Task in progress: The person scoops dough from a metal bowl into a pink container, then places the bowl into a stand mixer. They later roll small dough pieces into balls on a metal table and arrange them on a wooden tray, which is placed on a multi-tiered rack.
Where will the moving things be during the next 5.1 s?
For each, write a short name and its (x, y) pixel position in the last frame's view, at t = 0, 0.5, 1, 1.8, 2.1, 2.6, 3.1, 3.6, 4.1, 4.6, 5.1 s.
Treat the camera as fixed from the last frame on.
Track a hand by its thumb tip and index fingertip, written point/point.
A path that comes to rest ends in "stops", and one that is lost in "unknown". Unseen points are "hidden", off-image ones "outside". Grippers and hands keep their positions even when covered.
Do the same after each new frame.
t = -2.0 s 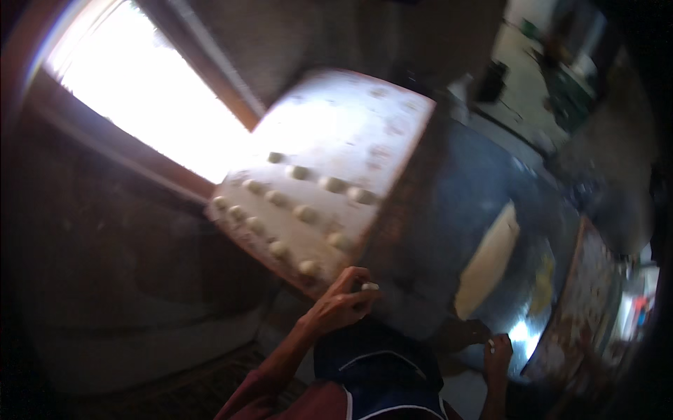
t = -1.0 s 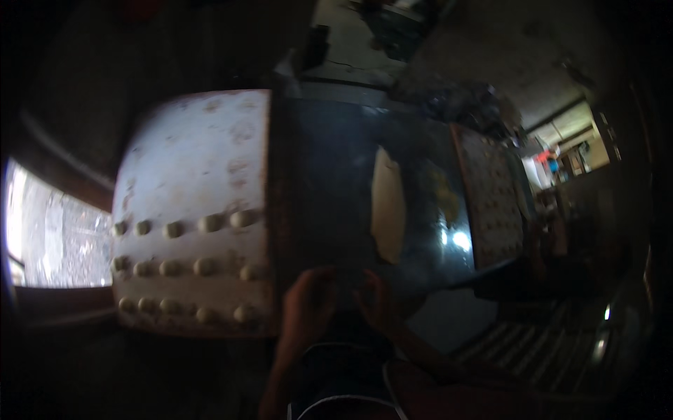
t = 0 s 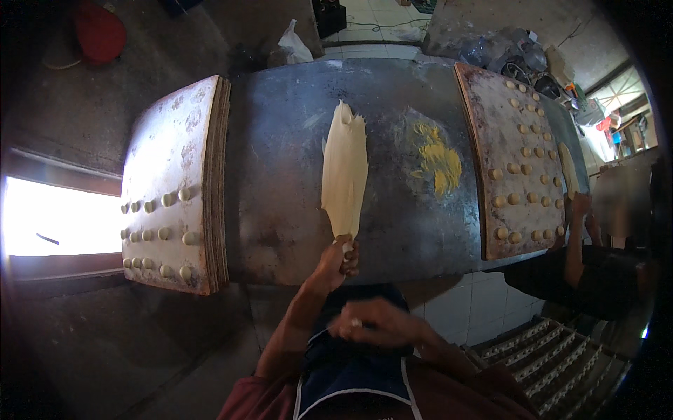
small dough ball: hidden (315, 275) (288, 239) hidden hidden (267, 247) (181, 164) stops
small dough ball: (355, 322) hidden hidden hidden hidden (417, 253) (187, 128) (191, 134) stops
left hand: (346, 238)/(357, 242) (317, 267)/(321, 256) (297, 228)/(282, 210) (285, 228)/(275, 225) (275, 227)/(267, 225) (270, 253)/(266, 241) (182, 176)/(158, 148) (261, 220)/(256, 204) (313, 211)/(324, 192) (286, 208)/(294, 200) (338, 242)/(351, 256)
right hand: (346, 310)/(338, 303) (348, 251)/(350, 244) (380, 242)/(388, 235) (379, 230)/(386, 225) (383, 231)/(389, 226) (401, 246)/(408, 246) (185, 148)/(174, 101) (300, 208)/(305, 179) (367, 236)/(379, 194) (329, 280)/(324, 251) (352, 256)/(352, 250)

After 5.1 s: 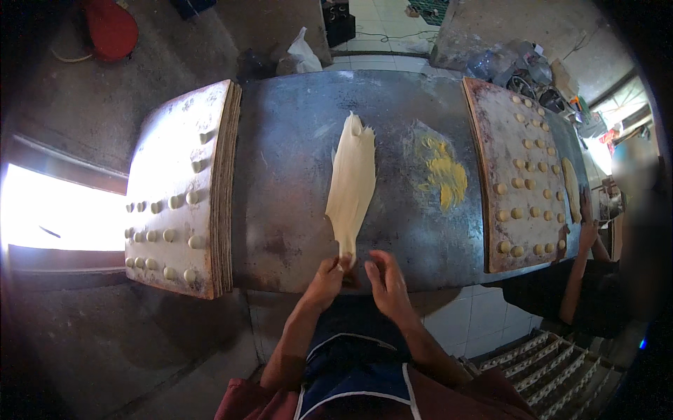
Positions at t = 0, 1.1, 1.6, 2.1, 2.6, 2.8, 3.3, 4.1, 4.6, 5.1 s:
small dough ball: hidden (345, 281) (325, 275) (309, 270) (297, 266) (273, 256) (209, 226) (178, 169) stops
small dough ball: hidden hidden hidden hidden hidden hidden (413, 247) (184, 144) stops
left hand: (349, 250)/(361, 266) (343, 278)/(344, 280) (324, 244)/(317, 239) (300, 226)/(290, 224) (294, 251)/(291, 250) (294, 253)/(287, 246) (212, 232)/(197, 210) (325, 255)/(318, 235) (349, 273)/(347, 267) (361, 240)/(363, 249)
right hand: (362, 265)/(362, 259) (343, 257)/(338, 250) (378, 257)/(387, 248) (403, 232)/(411, 226) (391, 255)/(399, 254) (401, 237)/(408, 236) (405, 251)/(403, 241) (392, 250)/(410, 237) (354, 234)/(343, 241) (360, 330)/(350, 320)

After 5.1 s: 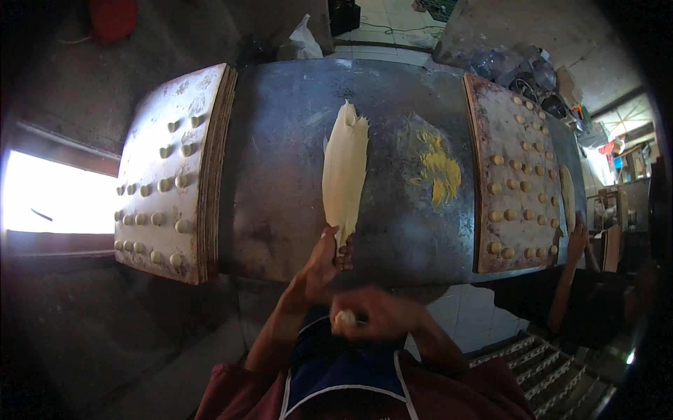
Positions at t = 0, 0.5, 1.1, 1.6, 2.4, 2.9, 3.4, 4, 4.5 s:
long strip of dough: (345, 173) (336, 159) (336, 159) (336, 159) (336, 159) (336, 159) (336, 159) (340, 166) (343, 166)
small dough ball: hidden hidden hidden (274, 255) (180, 196) (136, 162) (145, 155) stops
small dough ball: (345, 318) hidden hidden (390, 261) (411, 255) (105, 111) (148, 135) stops
left hand: (345, 231)/(347, 240) (286, 273)/(286, 265) (287, 211)/(276, 208) (279, 242)/(272, 238) (257, 266)/(260, 255) (143, 161)/(115, 146) (224, 241)/(213, 220) (332, 248)/(345, 256) (345, 223)/(351, 235)
right hand: (338, 326)/(329, 315) (348, 257)/(351, 249) (366, 210)/(374, 204) (379, 251)/(387, 243) (401, 254)/(407, 243) (95, 126)/(99, 70) (308, 210)/(321, 191) (342, 240)/(333, 252) (369, 320)/(364, 322)

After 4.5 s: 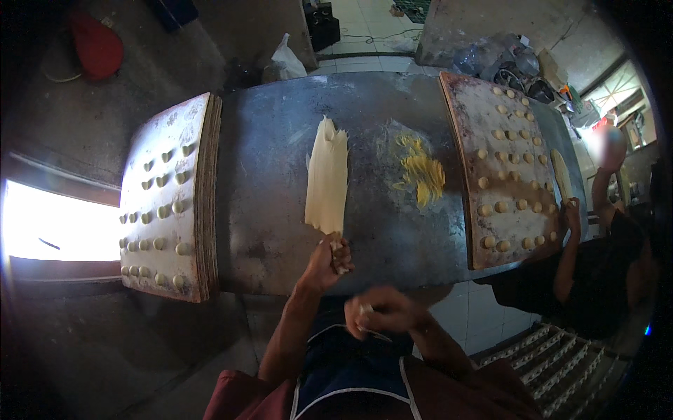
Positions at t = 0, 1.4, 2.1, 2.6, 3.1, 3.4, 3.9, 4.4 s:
small dough ball: hidden hidden hidden (256, 261) (275, 271) (263, 277) (283, 268) hidden
small dough ball: (364, 313) hidden hidden (407, 253) (294, 270) (309, 320) hidden hidden
left hand: (335, 235)/(341, 246) (290, 233)/(278, 230) (282, 254)/(272, 248) (262, 269)/(259, 252) (276, 275)/(279, 268) (269, 282)/(270, 274) (289, 258)/(280, 256) (267, 238)/(259, 234)
right hand: (355, 323)/(351, 326) (359, 238)/(366, 235) (364, 257)/(371, 252) (401, 254)/(404, 246) (289, 273)/(290, 266) (310, 325)/(302, 319) (363, 269)/(367, 263) (372, 238)/(376, 231)

